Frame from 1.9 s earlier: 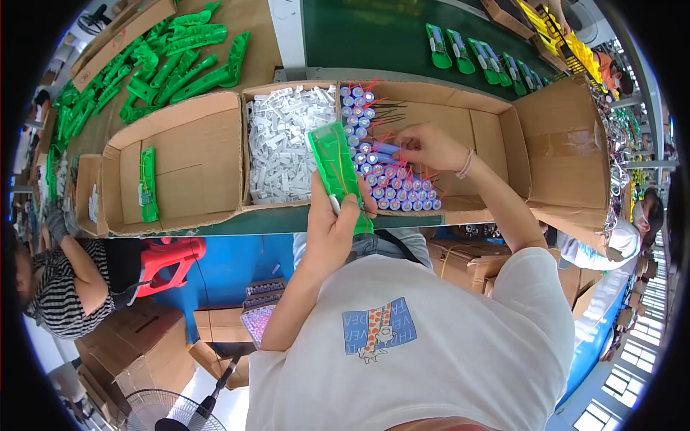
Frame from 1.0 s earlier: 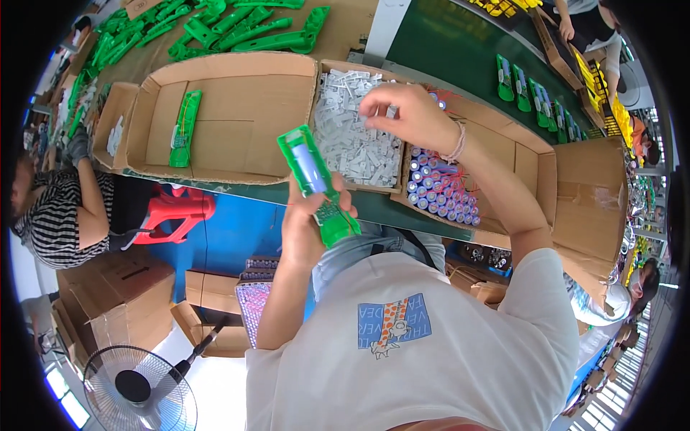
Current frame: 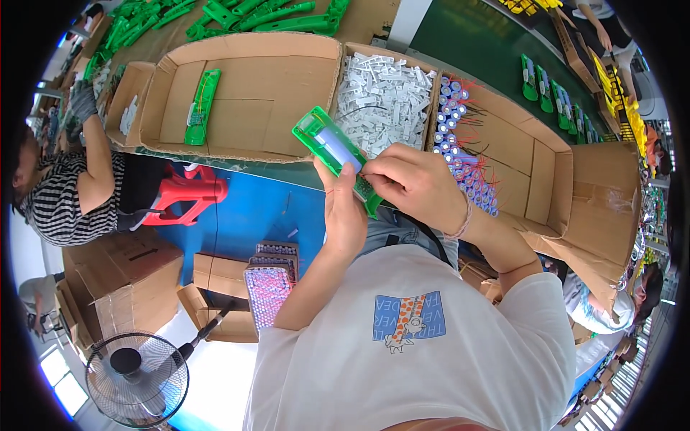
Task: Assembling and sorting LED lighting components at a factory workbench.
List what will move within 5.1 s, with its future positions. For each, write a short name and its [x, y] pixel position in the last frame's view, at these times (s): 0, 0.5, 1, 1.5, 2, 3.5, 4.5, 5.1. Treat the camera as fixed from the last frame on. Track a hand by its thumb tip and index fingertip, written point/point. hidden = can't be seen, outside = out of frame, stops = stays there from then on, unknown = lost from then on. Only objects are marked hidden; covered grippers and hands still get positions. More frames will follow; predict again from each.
green plastic lamp housing: [337, 159] [342, 164] [342, 161] [338, 165] [343, 169] [523, 47] [539, 79] [539, 79]
green plastic lamp housing: hidden hidden hidden hidden [187, 106] [182, 101] [453, 141] [454, 183]
purple battery with wires: [337, 149] [335, 152] [334, 146] [332, 151] [330, 149] [531, 39] [541, 73] [541, 73]
left hand: [343, 163]/[333, 140] [349, 164]/[336, 147] [349, 158]/[338, 139] [347, 163]/[329, 142] [344, 160]/[340, 148] [189, 119]/[163, 106] [427, 158]/[416, 122] [435, 200]/[431, 160]
right hand: [376, 179]/[373, 173] [377, 178]/[381, 176] [381, 183]/[384, 176] [370, 186]/[377, 182] [411, 129]/[407, 130] [542, 27]/[539, 24] [439, 170]/[448, 171] [453, 168]/[452, 147]

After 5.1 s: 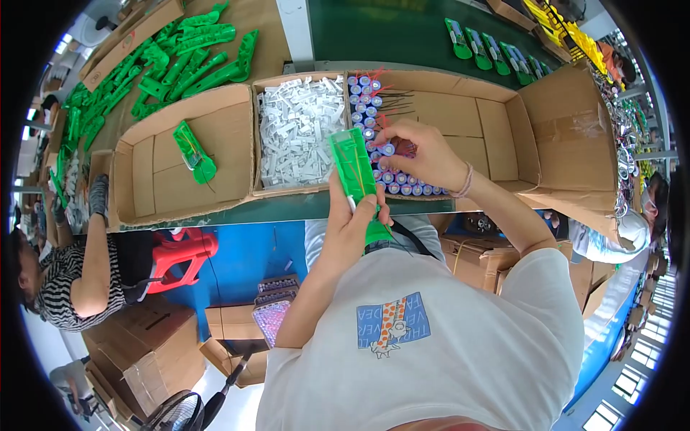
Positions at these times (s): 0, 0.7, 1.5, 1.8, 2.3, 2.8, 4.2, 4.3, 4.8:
green plastic lamp housing: [359, 183] [320, 191] [296, 201] [298, 198] [348, 155] [436, 49] [451, 42] stops
green plastic lamp housing: [194, 152] [194, 152] [194, 152] [194, 152] [194, 152] [164, 146] [331, 168] [329, 175] [324, 166]
purple battery with wires: [385, 149] [320, 162] [298, 182] [300, 182] [354, 144] [435, 41] [450, 35] stops
small white plastic clip: hidden hidden [286, 140] [289, 156] [339, 115] hidden hidden hidden hidden
left hand: [372, 201]/[358, 164] [341, 208]/[327, 165] [318, 195]/[303, 173] [317, 194]/[306, 175] [371, 169]/[357, 137] [184, 165]/[160, 160] [332, 192]/[329, 168] [336, 200]/[332, 174] [334, 186]/[328, 163]
right hand: [388, 162]/[379, 143] [352, 192]/[323, 179] [293, 145]/[294, 137] [299, 156]/[297, 142] [350, 113]/[344, 109] [435, 21]/[435, 13] [342, 169]/[355, 160] [341, 178]/[355, 166] [348, 201]/[351, 197]

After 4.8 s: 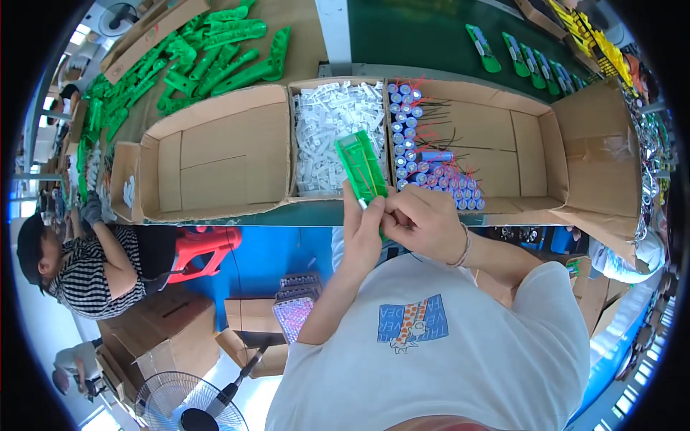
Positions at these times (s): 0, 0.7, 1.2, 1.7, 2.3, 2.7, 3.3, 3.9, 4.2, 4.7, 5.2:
green plastic lamp housing: [363, 176] [398, 186] [397, 178] [397, 187] [327, 209] [362, 199] [371, 203] [424, 181] [432, 174] [444, 151] [467, 40]
purple battery with wires: [436, 156] [436, 163] [408, 175] [402, 190] [315, 199] [355, 188] [369, 195] [422, 165] [431, 163] [445, 135] [465, 30]
small white plastic clip: hidden hidden hidden hidden hidden [339, 159] [341, 168] [399, 119] [418, 108] hidden hidden
left hand: [372, 197]/[366, 173] [407, 213]/[398, 178] [407, 202]/[397, 178] [396, 220]/[370, 177] [328, 232]/[315, 201] [354, 207]/[351, 196] [367, 210]/[357, 192] [425, 175]/[416, 151] [435, 167]/[426, 141] [435, 169]/[417, 127] [322, 211]/[315, 191]
right hand: [386, 214]/[390, 210] [446, 169]/[440, 142] [420, 188]/[422, 183] [396, 195]/[410, 195] [352, 150]/[348, 144] [347, 174]/[333, 155] [353, 166]/[349, 150] [411, 122]/[402, 118] [427, 114]/[420, 102] [424, 86]/[419, 89] [469, 7]/[467, 5]

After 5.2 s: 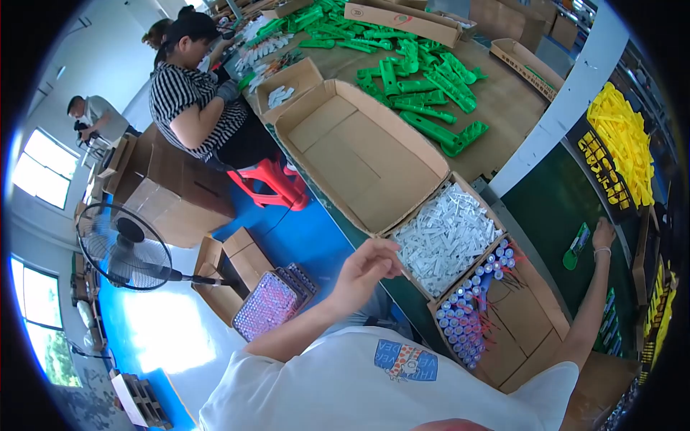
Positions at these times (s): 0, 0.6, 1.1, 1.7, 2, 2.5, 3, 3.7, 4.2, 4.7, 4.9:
bundle of wired circuit boards with white LED panels: [264, 48] [264, 48] [264, 48] [264, 48] [264, 48] [264, 48] [267, 48] [279, 51] [276, 55] [280, 35] outside
left hand: [389, 265]/[398, 250] [331, 216]/[338, 205] [248, 119]/[259, 116] [291, 23]/[297, 20] [293, 41]/[292, 41] [258, 61]/[256, 41] [263, 59]/[267, 43] [281, 56]/[279, 37] [280, 61]/[279, 51] [289, 37]/[288, 24] [296, 0]/outside
right hand: [600, 222]/[600, 220] [590, 144]/[578, 130] [592, 205]/[584, 193] [607, 265]/[604, 261] [629, 297]/[639, 276] [585, 144]/[609, 163] [593, 118]/[611, 139] [595, 88]/[603, 107] [604, 95]/[607, 112] [635, 210]/[626, 220] [603, 223]/[593, 221]

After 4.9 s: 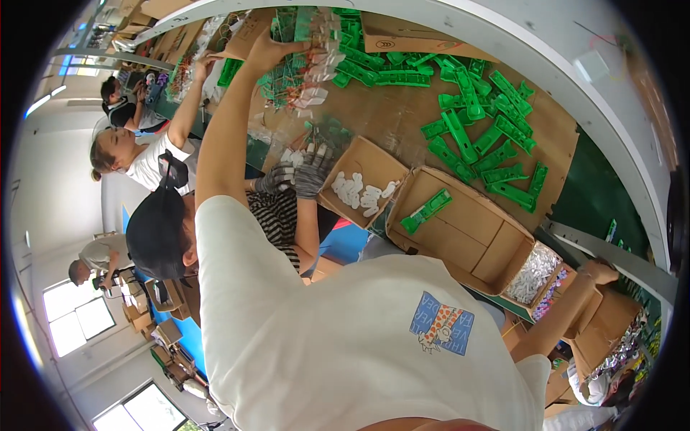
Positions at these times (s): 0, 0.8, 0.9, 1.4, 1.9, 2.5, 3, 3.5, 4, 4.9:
bundle of wired circuit boards with white LED panels: [304, 59] [519, 209] [524, 222] [414, 238] [390, 254] [459, 185] [504, 117] [491, 123] [522, 96] [523, 109]
large shallow cardboard tray: [458, 230] [476, 242] [479, 243] [459, 229] [500, 255] [524, 299] [530, 292] [516, 284] [507, 266] [409, 123]
cardboard tray of circuit boards: [228, 35] [228, 35] [228, 35] [228, 35] [228, 35] [228, 35] [228, 35] [493, 134] [533, 111] [533, 118]
green plastic lamp housing: [426, 211] [423, 206] [422, 206] [420, 203] [449, 232] [489, 254] [512, 233] [494, 223] [475, 200] [355, 83]
left hand: [304, 50]/[285, 30] [498, 135]/[500, 131] [484, 133]/[488, 123] [274, 181]/[303, 151] [291, 222]/[319, 198] [439, 110]/[450, 104] [485, 82]/[492, 88] [466, 158]/[462, 154] [511, 118]/[509, 119] [358, 102]/[338, 88]
right hand: [616, 261]/[612, 251] [516, 244]/[526, 241] [520, 245]/[528, 242] [497, 267]/[503, 273] [548, 287]/[550, 282] [553, 359]/[556, 350] [536, 372]/[538, 365] [523, 367]/[525, 361] [523, 345]/[524, 337] [478, 186]/[479, 185]

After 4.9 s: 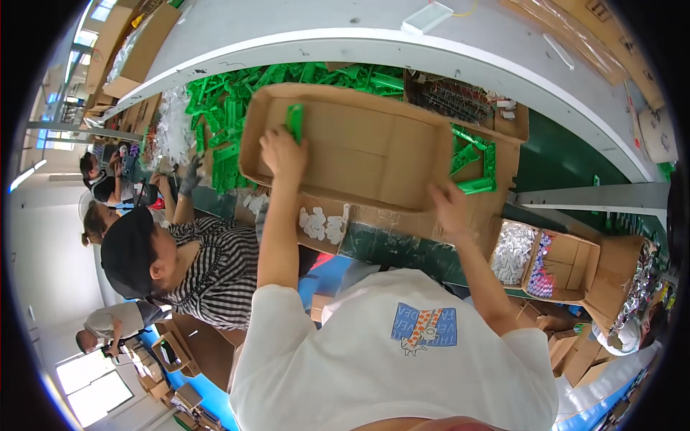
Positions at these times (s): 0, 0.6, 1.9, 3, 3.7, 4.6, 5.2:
bundle of wired circuit boards with white LED panels: [455, 100] hidden [461, 107] [478, 170] [422, 204] [436, 234] [436, 234]
large shallow cardboard tray: [345, 148] [320, 117] [320, 117] [320, 117] [320, 117] [320, 117] [351, 125]
cardboard tray of circuit boards: [467, 106] hidden [476, 114] [498, 189] [450, 209] [432, 236] [438, 233]
empty cardboard tray with red print: hidden hidden [437, 222] [526, 145] stops
green plastic lamp housing: [294, 124] [239, 186] [239, 186] [239, 186] [239, 186] [239, 186] [366, 131]
left hand: [302, 140]/[282, 132] [343, 201]/[337, 184] [357, 223]/[352, 212] [398, 119]/[412, 122] [366, 246]/[365, 216] [414, 286]/[414, 270] [424, 147]/[428, 137]
right hand: [431, 187]/[433, 186] [367, 81]/[371, 71] [475, 129]/[477, 118] [515, 259]/[507, 243] [512, 254]/[524, 234] [450, 198]/[445, 181] [467, 206]/[468, 179]

